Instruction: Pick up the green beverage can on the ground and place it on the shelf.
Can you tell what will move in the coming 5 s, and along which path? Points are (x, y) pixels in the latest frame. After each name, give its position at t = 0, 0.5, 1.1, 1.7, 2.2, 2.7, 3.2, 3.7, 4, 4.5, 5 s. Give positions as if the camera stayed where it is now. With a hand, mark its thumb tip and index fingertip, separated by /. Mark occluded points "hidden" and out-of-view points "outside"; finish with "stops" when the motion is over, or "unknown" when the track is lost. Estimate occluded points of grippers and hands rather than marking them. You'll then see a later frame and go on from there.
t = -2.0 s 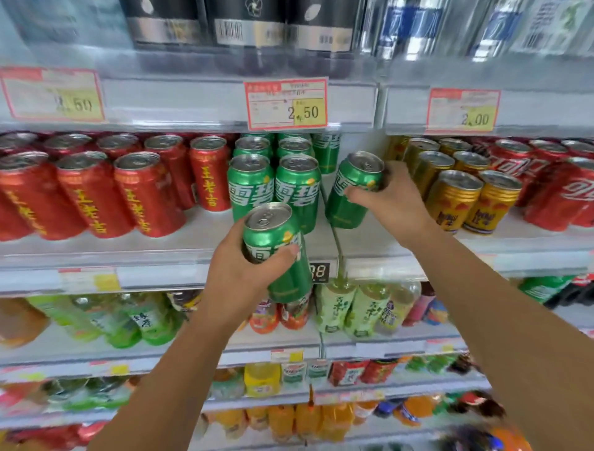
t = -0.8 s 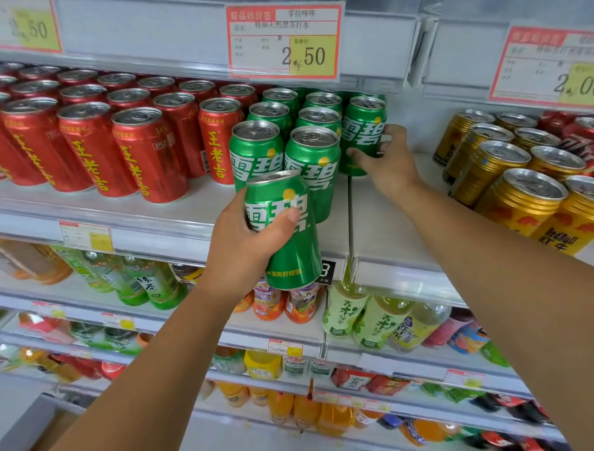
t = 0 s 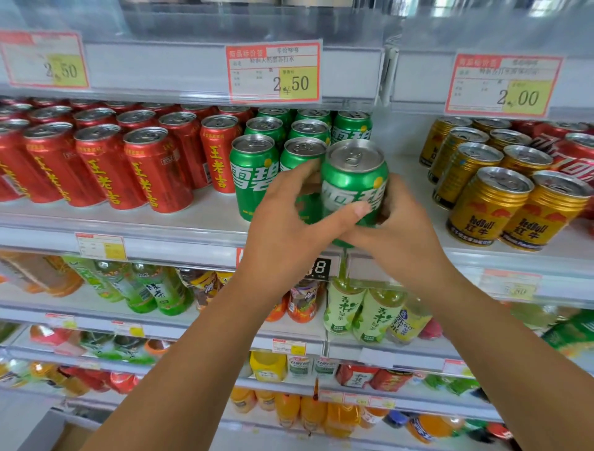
green Sprite can: (354, 191) (351, 161) (354, 143) stops
green Sprite can: hidden hidden outside outside outside outside outside (531, 446) (512, 367) (375, 190) (362, 186)
green Sprite can: hidden hidden outside outside outside outside outside (462, 410) (419, 345) (242, 236) (265, 244)
left hand: (362, 205)/(331, 163) (317, 256)/(305, 233) (312, 253)/(302, 226) outside outside outside outside (475, 449)/(478, 393) (444, 408)/(447, 320) (263, 250)/(243, 195) (287, 253)/(267, 204)
right hand: (329, 225)/(353, 179) (330, 186)/(350, 159) (346, 188)/(384, 157) outside outside outside outside outside/(545, 431) (472, 379)/(539, 346) (361, 197)/(385, 149) (340, 199)/(378, 153)

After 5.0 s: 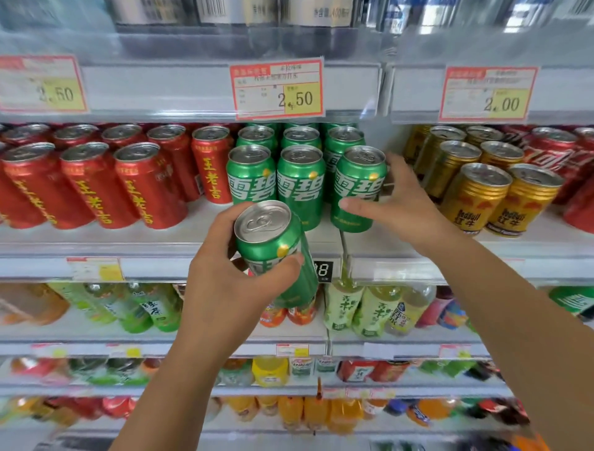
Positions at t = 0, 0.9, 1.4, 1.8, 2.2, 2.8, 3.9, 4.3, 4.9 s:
green Sprite can: (276, 254) (348, 222) (406, 187) (389, 162) (377, 147) (372, 144) stops
left hand: (298, 261)/(276, 215) (378, 234)/(352, 178) (355, 265)/(335, 236) (359, 261)/(342, 236) (358, 259)/(339, 235) (357, 258)/(346, 237) outside outside/(393, 446) outside
right hand: (339, 203)/(369, 156) (329, 272)/(362, 193) (387, 201)/(421, 165) (377, 174)/(411, 146) (364, 162)/(389, 136) (387, 172)/(404, 146) outside outside/(423, 443) outside

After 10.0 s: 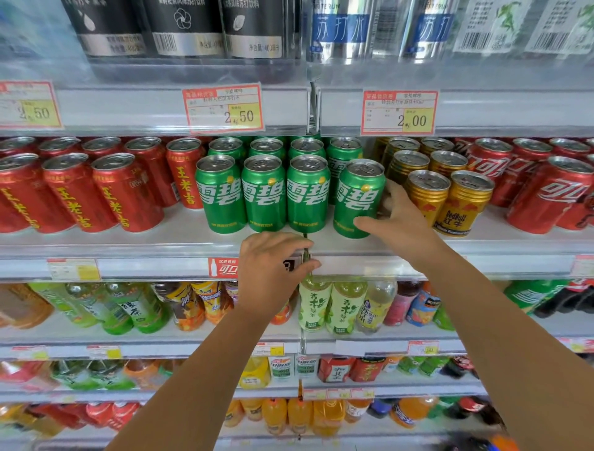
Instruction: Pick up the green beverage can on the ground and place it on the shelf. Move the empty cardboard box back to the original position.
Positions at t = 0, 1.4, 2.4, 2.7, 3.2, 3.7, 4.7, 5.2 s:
left hand: (322, 260)/(311, 244) (321, 260)/(310, 245) outside outside outside outside outside outside
right hand: (353, 221)/(373, 177) (343, 211)/(362, 184) (247, 403)/(238, 392) outside/(116, 447) outside outside outside outside

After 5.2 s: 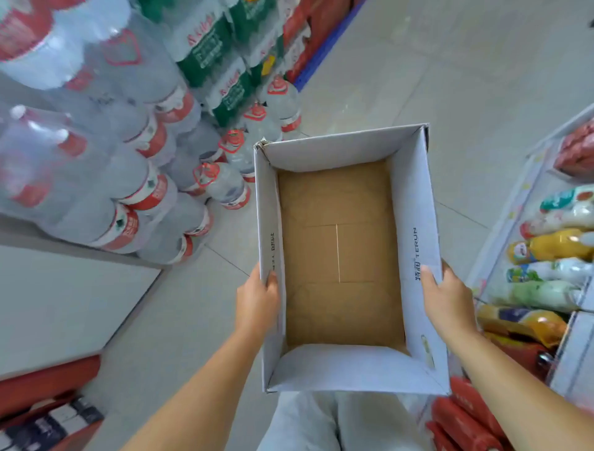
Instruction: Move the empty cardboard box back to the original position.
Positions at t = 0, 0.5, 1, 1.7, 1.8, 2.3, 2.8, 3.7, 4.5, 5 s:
empty white cardboard box: (345, 258) (136, 426) outside outside outside outside hidden hidden outside outside
left hand: (271, 271)/(269, 261) outside outside outside outside unknown
right hand: (425, 267)/(422, 260) (174, 368)/(182, 355) outside outside outside outside unknown

